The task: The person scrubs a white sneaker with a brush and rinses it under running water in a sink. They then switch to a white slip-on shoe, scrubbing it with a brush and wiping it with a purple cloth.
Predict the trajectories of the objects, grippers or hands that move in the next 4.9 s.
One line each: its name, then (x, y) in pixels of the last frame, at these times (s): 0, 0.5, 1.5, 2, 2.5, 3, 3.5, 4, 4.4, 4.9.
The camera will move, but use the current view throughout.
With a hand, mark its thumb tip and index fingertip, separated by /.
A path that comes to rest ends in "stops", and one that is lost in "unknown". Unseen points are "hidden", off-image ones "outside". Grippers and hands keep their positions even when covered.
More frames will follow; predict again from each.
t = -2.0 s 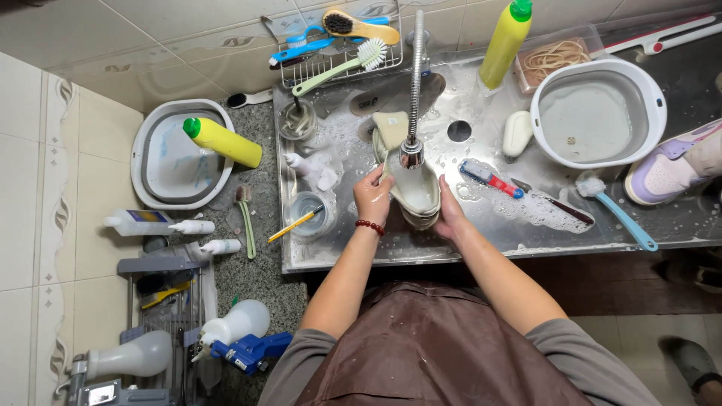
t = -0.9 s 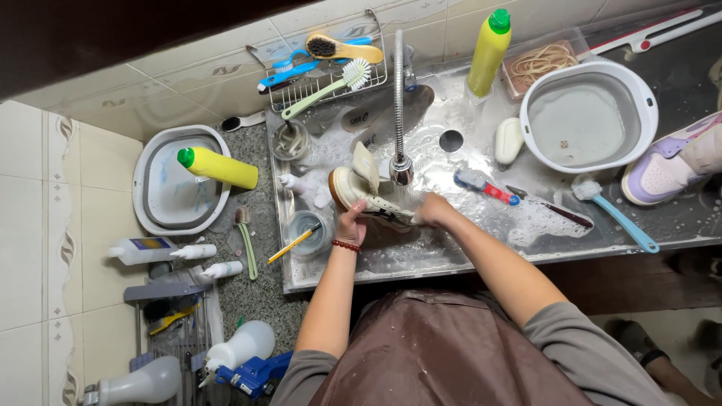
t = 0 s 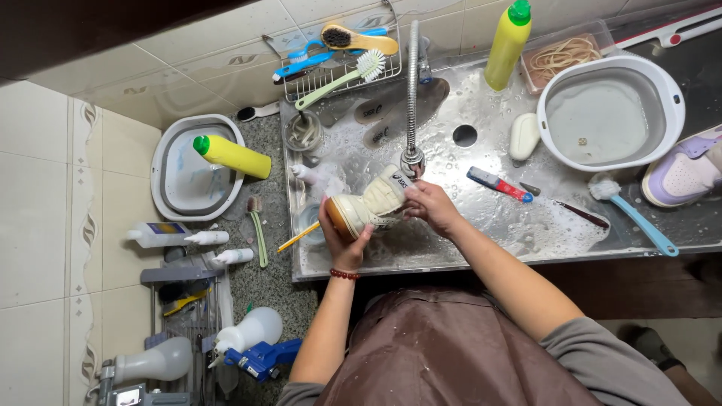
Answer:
cream sneaker with black stripes: (370, 205) (393, 206) (405, 192) (440, 199) (408, 204) (356, 217) (354, 209) (384, 204) (415, 199) (426, 210)
chrome faucet lever: (425, 72) (425, 72) (425, 72) (425, 72) (434, 76) (441, 80) (428, 83) stops
left hand: (372, 228)/(327, 198) (397, 224)/(350, 193) (376, 196)/(382, 187) (394, 189)/(417, 179) (365, 201)/(385, 187) (333, 229)/(326, 199) (350, 234)/(315, 171) (394, 233)/(370, 170) (420, 245)/(419, 147) (423, 243)/(433, 173)
right hand: (409, 189)/(401, 193) (418, 179)/(408, 172) (443, 163)/(435, 161) (481, 201)/(490, 185) (455, 177)/(453, 170) (433, 67)/(429, 84) (439, 121)/(431, 129) (439, 205)/(435, 208) (458, 210)/(453, 214) (470, 211)/(464, 214)

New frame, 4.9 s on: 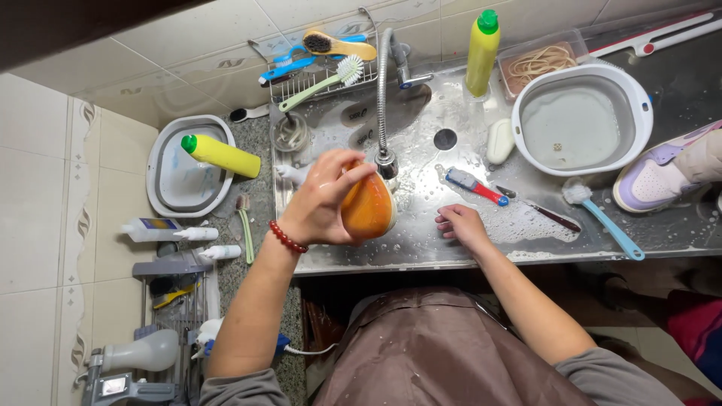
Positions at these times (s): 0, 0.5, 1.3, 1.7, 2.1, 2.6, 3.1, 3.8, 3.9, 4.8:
cream sneaker with black stripes: (368, 204) (376, 221) (327, 241) (359, 231) (356, 224) (353, 224) (353, 223) (388, 217) (409, 203) (418, 169)
left hand: (368, 237)/(372, 168) (373, 242)/(377, 187) (348, 259)/(328, 211) (340, 247)/(338, 197) (327, 229)/(336, 193) (324, 228)/(334, 196) (324, 224)/(336, 195) (334, 201)/(351, 194) (338, 205)/(346, 203) (341, 215)/(347, 209)
right hand: (443, 210)/(438, 213) (430, 216)/(424, 216) (412, 231)/(406, 221) (424, 253)/(424, 233) (422, 249)/(421, 233) (418, 245)/(417, 231) (419, 242)/(418, 230) (423, 238)/(436, 216) (436, 229)/(456, 210) (423, 207)/(423, 198)

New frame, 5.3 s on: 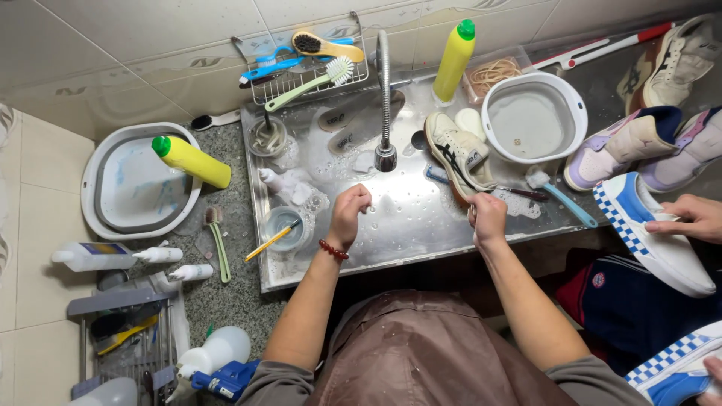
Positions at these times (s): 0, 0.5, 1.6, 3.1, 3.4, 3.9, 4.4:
white slip-on shoe with blue checkered trim: (652, 233) (652, 233) (516, 230) (414, 202) (424, 202) (423, 208) (415, 209)
left hand: (362, 199)/(361, 211) (392, 165)/(426, 161) (468, 231)/(459, 173) (293, 213)/(289, 232) (346, 228)/(343, 215) (435, 279)/(422, 215) (386, 264)/(385, 242)
right hand: (471, 194)/(473, 206) (515, 179)/(478, 174) (549, 249)/(544, 240) (461, 197)/(438, 192) (453, 201)/(433, 198) (446, 205)/(425, 203) (455, 197)/(430, 191)

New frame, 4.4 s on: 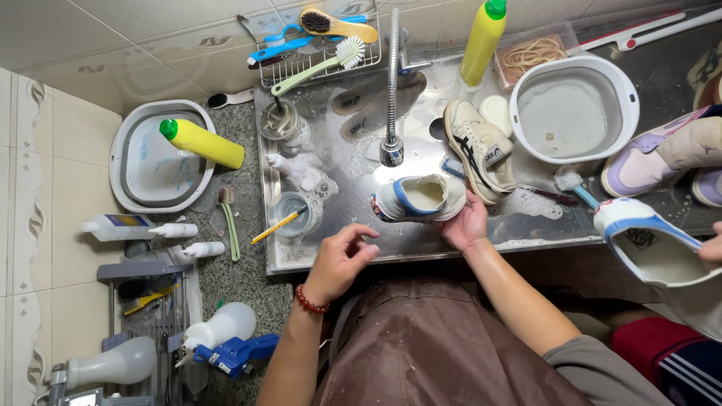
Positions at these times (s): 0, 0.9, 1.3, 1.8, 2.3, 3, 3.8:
cream sneaker with black stripes: (479, 149) (479, 149) (479, 149) (479, 149) (479, 149) (464, 142) (447, 115)
white slip-on shoe with blue checkered trim: (420, 200) (398, 204) (405, 201) (410, 191) (376, 221) (336, 236) (332, 242)
left hand: (380, 258)/(382, 235) (339, 220)/(339, 223) (321, 269)/(329, 266) (292, 284)/(298, 266) (338, 227)/(352, 224) (286, 248)/(331, 220) (280, 265)/(322, 233)
right hand: (466, 188)/(439, 180) (451, 201)/(434, 186) (457, 196)/(438, 180) (452, 182)/(434, 171) (408, 209)/(390, 199) (455, 185)/(470, 166) (453, 179)/(458, 162)

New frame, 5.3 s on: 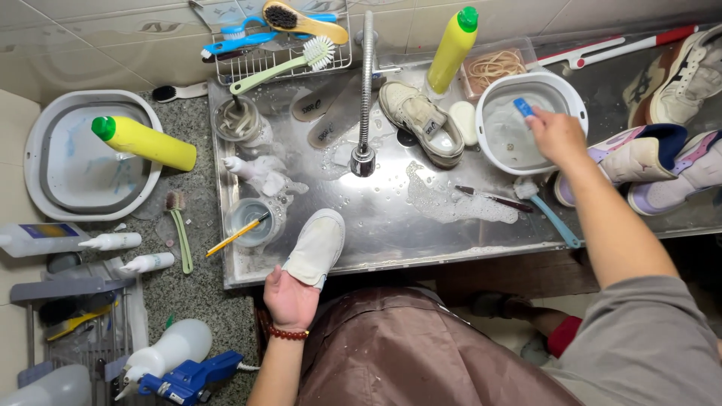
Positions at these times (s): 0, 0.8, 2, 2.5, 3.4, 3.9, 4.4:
white slip-on shoe with blue checkered trim: (315, 249) (317, 244) (328, 250) (340, 239) (349, 221) (347, 230) (348, 220)
blue and red scrub brush: (529, 114) (531, 131) (555, 154) (372, 222) (362, 221) (383, 200) (362, 207)
left hand: (273, 263)/(309, 237) (287, 251)/(318, 229) (310, 260)/(326, 238) (323, 238)/(352, 216) (306, 220)/(360, 204) stops
right hand: (528, 120)/(533, 109) (537, 132)/(533, 139) (564, 146)/(561, 145) (380, 236)/(383, 219) (364, 235)/(363, 218) (377, 221)/(376, 204) (371, 223)/(370, 206)

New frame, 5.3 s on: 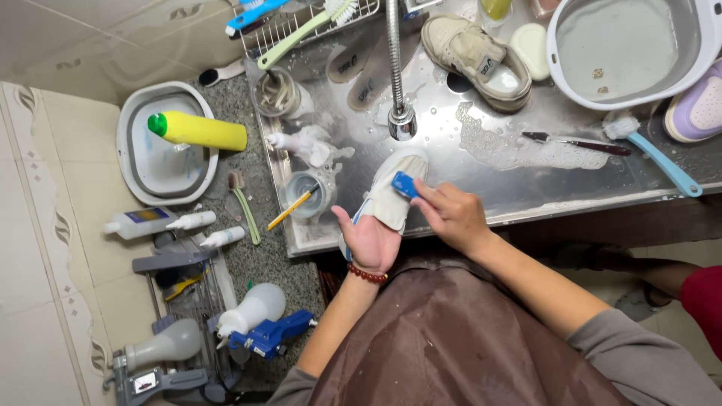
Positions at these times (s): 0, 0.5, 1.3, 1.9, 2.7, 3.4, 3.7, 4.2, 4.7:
white slip-on shoe with blue checkered trim: (388, 197) (391, 190) (391, 194) (375, 206) (372, 205) (379, 213) (380, 218) (386, 212) (393, 194)
blue and red scrub brush: (408, 187) (400, 209) (395, 196) (431, 167) (406, 175) (400, 209) (423, 185) (405, 220) (415, 192)
left hand: (328, 207)/(392, 177) (336, 205)/(401, 180) (334, 212)/(401, 178) (359, 236)/(394, 180) (359, 237)/(385, 188) (356, 237)/(399, 186) (393, 260)/(405, 197) (368, 255)/(400, 190) (316, 219)/(392, 173)
right hand: (417, 205)/(414, 184) (409, 221)/(403, 199) (412, 197)/(412, 176) (433, 181)/(433, 162) (424, 190)/(420, 177) (414, 218)/(408, 199) (432, 205)/(428, 183) (426, 219)/(422, 200) (418, 224)/(411, 205)

